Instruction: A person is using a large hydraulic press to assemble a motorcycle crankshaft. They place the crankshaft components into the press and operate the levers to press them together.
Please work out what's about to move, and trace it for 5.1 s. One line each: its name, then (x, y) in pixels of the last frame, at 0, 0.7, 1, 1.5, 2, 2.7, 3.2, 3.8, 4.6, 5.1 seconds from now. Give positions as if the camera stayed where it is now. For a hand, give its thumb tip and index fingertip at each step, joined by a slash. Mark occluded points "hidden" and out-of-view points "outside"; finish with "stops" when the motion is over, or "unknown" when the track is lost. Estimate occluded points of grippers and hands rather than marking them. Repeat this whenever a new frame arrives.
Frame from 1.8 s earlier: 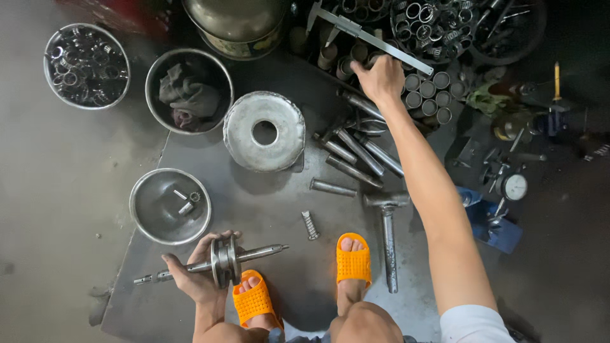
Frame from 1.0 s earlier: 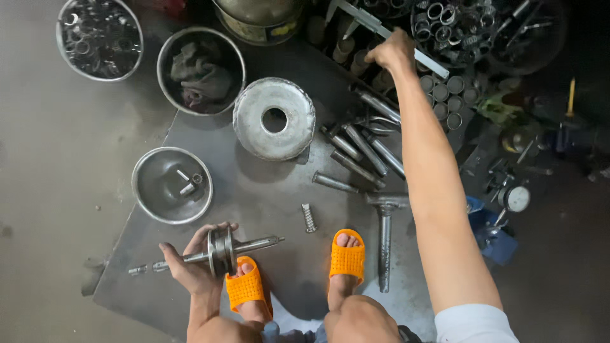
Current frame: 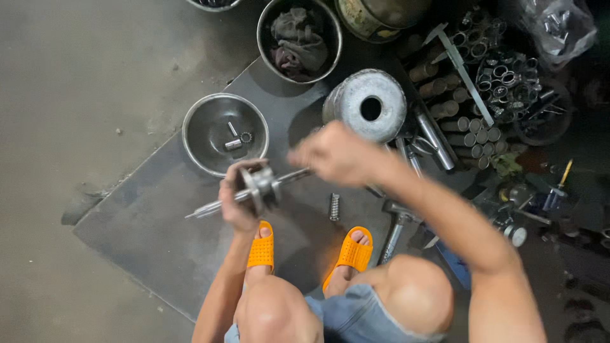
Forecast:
steel crankshaft with connecting rod: (259, 188) (210, 267) (232, 244) (259, 191) (339, 124) (370, 113) (372, 113) (378, 121) (366, 115) (353, 111)
cylindrical steel stand with notched plate: (368, 108) (367, 126) (371, 110) (372, 107) (378, 106) stops
flat-headed steel punch: (375, 191) (375, 191) (375, 191) (375, 191) (375, 191) (371, 182) (440, 134) (392, 102) stops
metal hammer: (395, 232) (395, 232) (395, 232) (395, 232) (395, 232) (395, 232) (395, 232) (403, 236) (473, 132) outside
left hand: (253, 179)/(261, 165) (180, 273)/(207, 249) (204, 247)/(228, 224) (234, 202)/(243, 172) (328, 117)/(329, 97) (357, 130)/(359, 83) (367, 126)/(387, 89) (402, 121)/(391, 117) (394, 119)/(391, 103) (387, 121)/(388, 103)
right hand: (294, 156)/(301, 168) (358, 146)/(367, 124) (350, 154)/(363, 144) (321, 117)/(335, 110) (421, 154)/(420, 140) (371, 176)/(378, 170) (431, 145)/(434, 133) (408, 217)/(425, 220) (465, 148)/(447, 169) outside/(578, 183)

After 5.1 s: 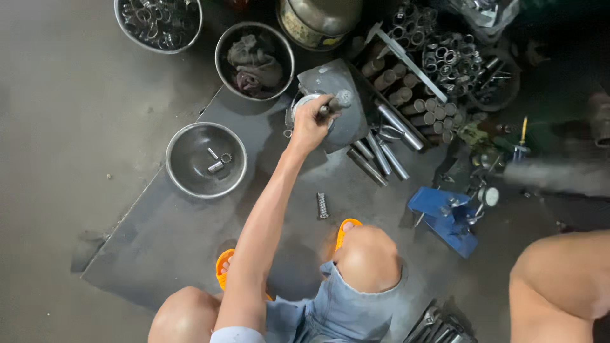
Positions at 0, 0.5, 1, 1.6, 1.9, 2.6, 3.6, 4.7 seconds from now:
steel crankshaft with connecting rod: (310, 112) (318, 115) (326, 117) (325, 116) (295, 135) (300, 191) (322, 199) (343, 205)
vernier caliper: (408, 62) (408, 62) (408, 62) (408, 62) (408, 62) (411, 66) (475, 95) (390, 177)
flat-headed steel punch: (339, 101) (350, 104) (352, 102) (400, 127) (361, 178) (353, 171) stops
metal hammer: (567, 178) (430, 162) (388, 211) (390, 220) stops
left hand: (342, 115)/(338, 100) (343, 116)/(342, 101) (346, 116)/(344, 102) (340, 107)/(292, 84) (277, 132)/(276, 124) (265, 188)/(296, 175) (289, 186)/(321, 183) (292, 191)/(341, 183)
right hand: (540, 120)/(506, 133) (426, 165)/(409, 181) (385, 216)/(394, 214) (399, 124)/(381, 118) (350, 180)/(355, 180) (428, 88)/(434, 76) (472, 95)/(488, 79) (372, 190)/(366, 168)

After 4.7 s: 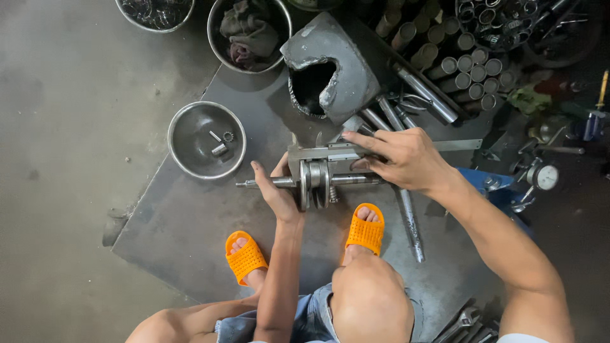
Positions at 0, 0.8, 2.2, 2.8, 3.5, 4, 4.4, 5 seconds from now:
steel crankshaft with connecting rod: (315, 183) (317, 180) (253, 165) (250, 175) hidden hidden hidden hidden
vernier caliper: (381, 150) (382, 149) (430, 23) (425, 22) stops
left hand: (253, 166)/(313, 157) (256, 162)/(315, 153) (232, 174)/(239, 163) (237, 182)/(248, 150) unknown
right hand: (354, 165)/(344, 138) (355, 165)/(346, 140) (424, 11)/(426, 2) (283, 206)/(275, 178) unknown

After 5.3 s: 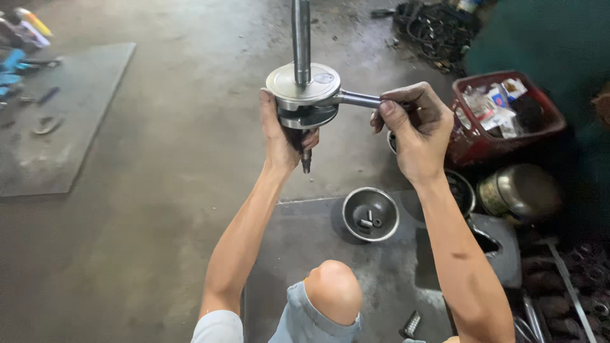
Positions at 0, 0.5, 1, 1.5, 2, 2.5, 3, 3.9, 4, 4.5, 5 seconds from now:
steel crankshaft with connecting rod: (304, 95) (361, 172) (487, 254) outside outside outside outside outside outside outside outside
left hand: (259, 90)/(313, 112) (333, 161)/(371, 159) (475, 267)/(486, 257) outside/(609, 340) outside outside outside outside outside outside outside
right hand: (381, 105)/(383, 104) (377, 169)/(378, 166) (495, 251)/(500, 259) outside outside outside outside outside outside outside outside

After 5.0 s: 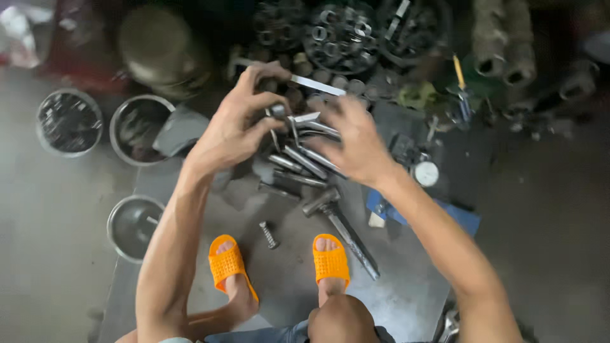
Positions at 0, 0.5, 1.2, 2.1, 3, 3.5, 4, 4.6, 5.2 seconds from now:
steel crankshaft with connecting rod: (282, 126) (183, 201) (153, 244) (159, 270) (132, 278) (142, 273) (162, 267) (152, 267) (118, 288)
brown oil squeeze bottle: (396, 125) (365, 122) (365, 122) (365, 122) (365, 122) (365, 122) (365, 122) (365, 122) hidden
left hand: (287, 125)/(290, 118) (173, 235)/(188, 218) (105, 251)/(142, 258) (97, 277)/(136, 283) (91, 273)/(133, 278) (96, 273)/(135, 279) (95, 278)/(135, 284) (92, 276)/(129, 280) (92, 279)/(130, 285)
right hand: (313, 142)/(316, 109) (183, 204)/(182, 198) (206, 298)/(212, 301) (183, 226)/(162, 231) (147, 306)/(131, 316) (178, 295)/(163, 304) (181, 228)/(171, 233) (185, 330)/(184, 336) (126, 316)/(149, 321)

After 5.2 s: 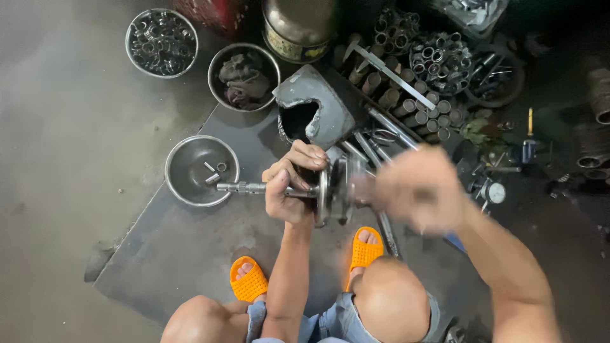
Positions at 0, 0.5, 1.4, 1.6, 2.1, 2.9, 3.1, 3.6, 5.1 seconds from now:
steel crankshaft with connecting rod: (334, 191) (343, 194) (330, 188) (344, 196) (337, 189) (340, 188) (347, 194) (343, 190) (345, 186)
left hand: (286, 180)/(305, 199) (289, 182)/(310, 199) (283, 176)/(305, 195) (294, 181)/(315, 201) (290, 178)/(309, 193) (292, 178)/(311, 197) (297, 181)/(316, 200) (298, 177)/(316, 192) (303, 165)/(318, 187)
right hand: (386, 208)/(388, 221) (350, 195)/(351, 199) (345, 244)/(351, 251) (363, 179)/(345, 177) (356, 257)/(367, 260) (367, 239)/(358, 246) (352, 188)/(346, 195) (360, 252)/(376, 257) (357, 171)/(349, 169)

